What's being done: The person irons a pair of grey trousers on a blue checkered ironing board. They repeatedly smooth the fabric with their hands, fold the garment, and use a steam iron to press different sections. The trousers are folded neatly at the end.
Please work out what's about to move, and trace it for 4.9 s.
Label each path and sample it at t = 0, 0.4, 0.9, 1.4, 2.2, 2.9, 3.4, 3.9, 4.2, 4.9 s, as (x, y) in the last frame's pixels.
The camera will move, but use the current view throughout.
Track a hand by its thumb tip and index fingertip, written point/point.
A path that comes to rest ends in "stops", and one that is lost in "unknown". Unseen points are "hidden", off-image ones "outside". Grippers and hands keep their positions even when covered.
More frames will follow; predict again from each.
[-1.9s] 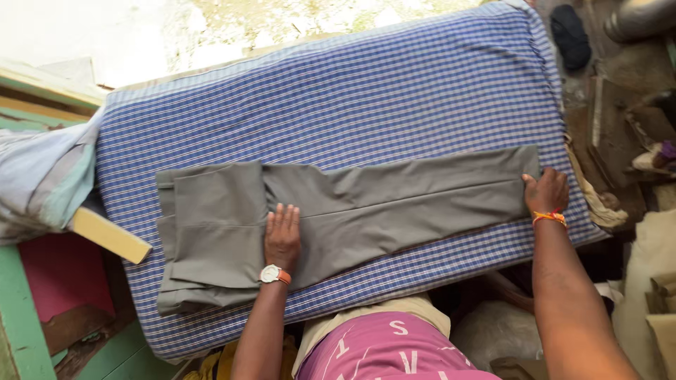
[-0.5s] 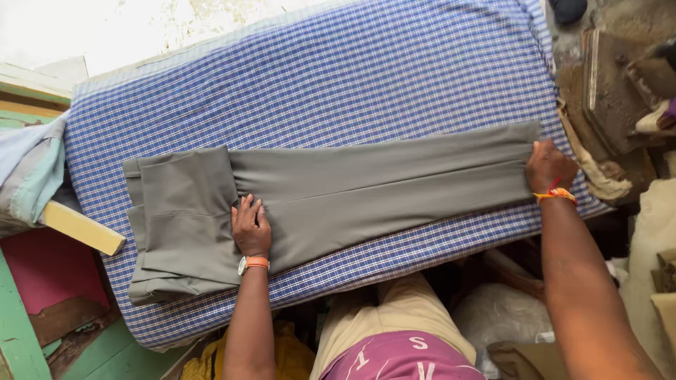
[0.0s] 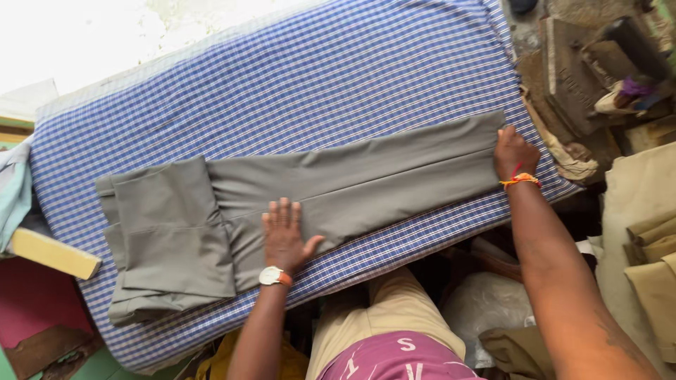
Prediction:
dark rolled cloth pad: (523, 4) (523, 4) (523, 4) (523, 4) (523, 4) (298, 190) (240, 205) (266, 254) (303, 242) (398, 201)
left hand: (323, 236)/(297, 201) (353, 205)/(336, 182) (373, 223)/(356, 188) (392, 207)/(375, 178) (415, 198)/(396, 169) (432, 172)/(394, 150) (425, 162)/(393, 147) (238, 263)/(195, 264) (239, 272)/(188, 292) (380, 183)/(364, 160)
right hand: (496, 122)/(507, 129) (502, 122)/(512, 121) (424, 154)/(434, 122) (407, 174)/(423, 138) outside (314, 195)/(290, 191) (263, 202)/(240, 199) (286, 252)/(257, 250) (327, 238)/(290, 244) (417, 199)/(391, 196)

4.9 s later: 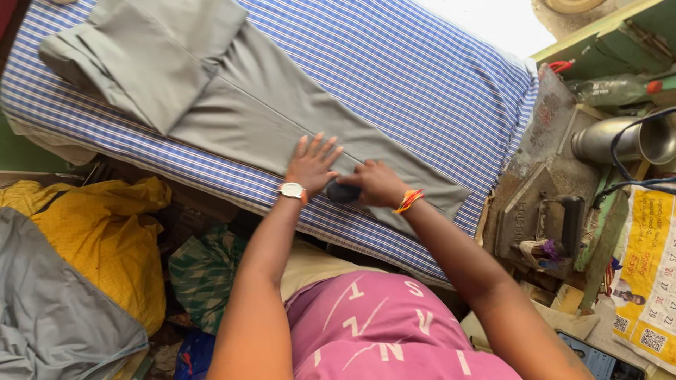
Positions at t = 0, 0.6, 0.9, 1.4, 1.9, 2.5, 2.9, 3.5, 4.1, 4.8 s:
dark rolled cloth pad: (343, 191) (413, 203) (375, 180) (449, 233) (256, 54) (414, 175) (382, 160) (397, 189) (440, 229) (547, 122)
left hand: (343, 168)/(348, 142) (332, 188)/(340, 154) (330, 199)/(340, 160) (335, 178)/(345, 146) (235, 60)/(248, 45) (261, 71)/(272, 56) (324, 135)/(331, 105) (318, 169)/(328, 152) (312, 178)/(328, 158) (315, 179)/(331, 153)
right hand: (357, 202)/(342, 183) (423, 217)/(419, 187) (371, 192)/(373, 168) (453, 221)/(466, 201) (249, 64)/(248, 34) (417, 169)/(429, 149) (378, 171)/(382, 149) (390, 200)/(400, 177) (435, 240)/(448, 218) (547, 114)/(557, 104)

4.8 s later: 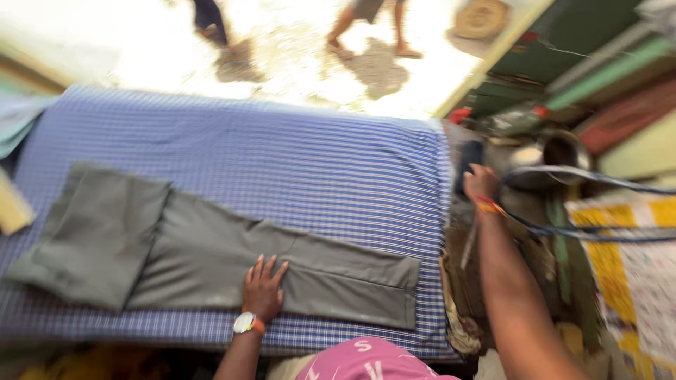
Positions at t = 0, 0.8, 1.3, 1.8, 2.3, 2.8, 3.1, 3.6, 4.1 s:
grey trousers: (206, 253) (206, 253) (206, 253) (206, 253) (182, 286) (188, 289) (193, 286) (232, 275) (232, 275)
heavy metal corded iron: (518, 274) (457, 258) (266, 276) (225, 266) (209, 251) (193, 231) (192, 225) (198, 215) (192, 237)
left hand: (280, 290)/(287, 261) (233, 248)/(224, 236) (176, 255)/(179, 234) (197, 210)/(199, 210) (190, 205)/(195, 203) (112, 197)/(114, 196) (107, 184)/(113, 187) (202, 312)/(201, 288) (193, 357)/(195, 317)
right hand: (461, 161)/(467, 150) (442, 253)/(460, 261) (253, 280)/(278, 268) (200, 271)/(227, 261) (180, 257)/(209, 251) (159, 235)/(188, 228) (157, 228)/(185, 217) (167, 209)/(193, 199) (166, 216)/(193, 207)

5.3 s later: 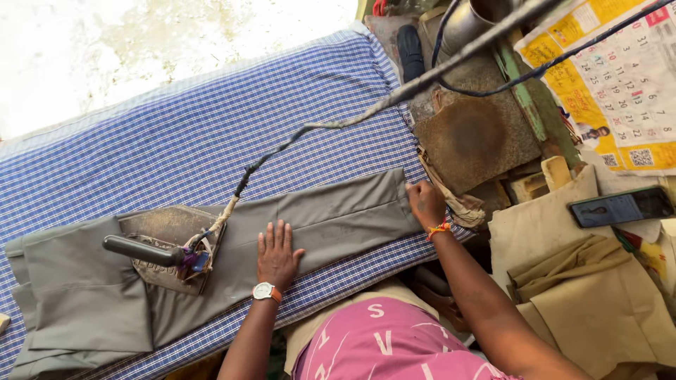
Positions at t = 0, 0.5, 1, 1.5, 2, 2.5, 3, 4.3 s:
grey trousers: (220, 264) (233, 258) (234, 260) (243, 261) (229, 285) (187, 240) (200, 244) (214, 252)
heavy metal corded iron: (164, 248) (164, 248) (164, 248) (174, 248) (225, 233) (258, 226) (288, 219) (326, 208)
left hand: (302, 248)/(287, 224) (323, 255)/(306, 227) (295, 263)/(296, 241) (165, 261)/(168, 256) (223, 251)/(225, 247) (255, 240)/(258, 237) (287, 232)/(290, 228) (322, 217)/(322, 216)
right hand: (403, 178)/(413, 187) (392, 167)/(406, 177) (402, 167)/(412, 174) (401, 171)/(412, 177) (401, 173)/(411, 177) (397, 174)/(407, 180) (394, 174)/(403, 179) (391, 198)/(400, 204)

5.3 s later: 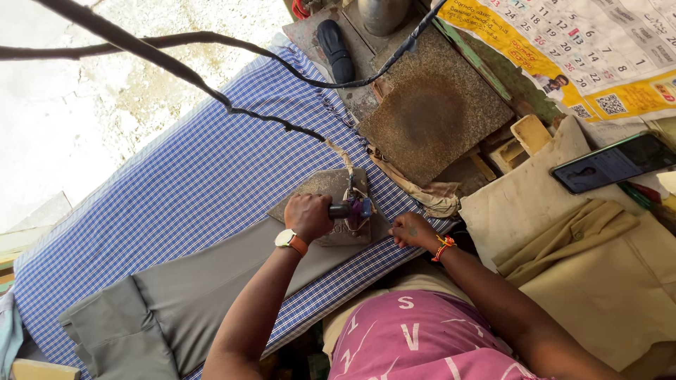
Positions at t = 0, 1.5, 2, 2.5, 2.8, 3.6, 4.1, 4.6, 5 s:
grey trousers: (211, 285) (211, 285) (211, 285) (211, 285) (211, 285) (199, 296) (192, 296) (178, 306) (173, 305)
heavy metal corded iron: (325, 208) (361, 208) (361, 208) (361, 208) (360, 202) (341, 222) (285, 267) (242, 294) (224, 304)
left hand: (325, 214)/(326, 213) (309, 270)/(296, 247) (275, 266)/(248, 249) (288, 273)/(283, 267) (256, 299)/(267, 296) (215, 317)/(220, 324) (217, 316)/(223, 319) (193, 336)/(201, 336) (196, 346)/(202, 346)
right hand: (387, 231)/(394, 237) (449, 216)/(446, 220) unknown

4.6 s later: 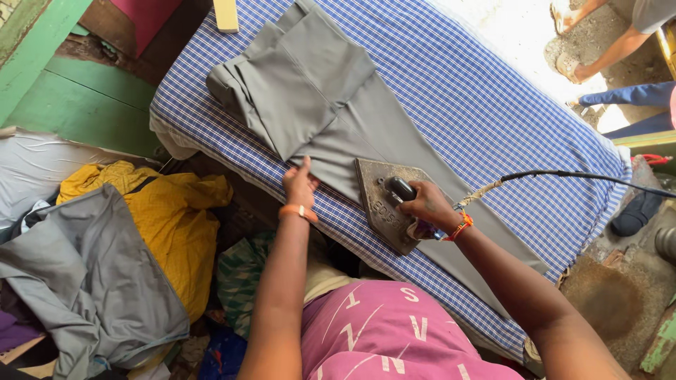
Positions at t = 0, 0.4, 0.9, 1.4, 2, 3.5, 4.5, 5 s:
grey trousers: (359, 137) (349, 126) (344, 120) (345, 115) (351, 105) (381, 118) (370, 143) (373, 146)
heavy metal corded iron: (396, 201) (380, 185) (362, 178) (343, 174) (334, 163) (331, 162) (328, 177) (303, 175)
left hand: (311, 152)/(309, 159) (294, 156)/(293, 161) (291, 160)/(290, 165) (267, 135)/(251, 120) (257, 137)/(238, 116) (324, 23)/outside (253, 113)/(231, 98) (233, 109)/(202, 93)
right hand: (401, 209)/(401, 199) (383, 194)/(384, 184) (369, 183)/(372, 173) (354, 184)/(355, 175) (343, 178)/(343, 167) (335, 178)/(338, 167) (324, 180)/(336, 170) (294, 182)/(309, 173)

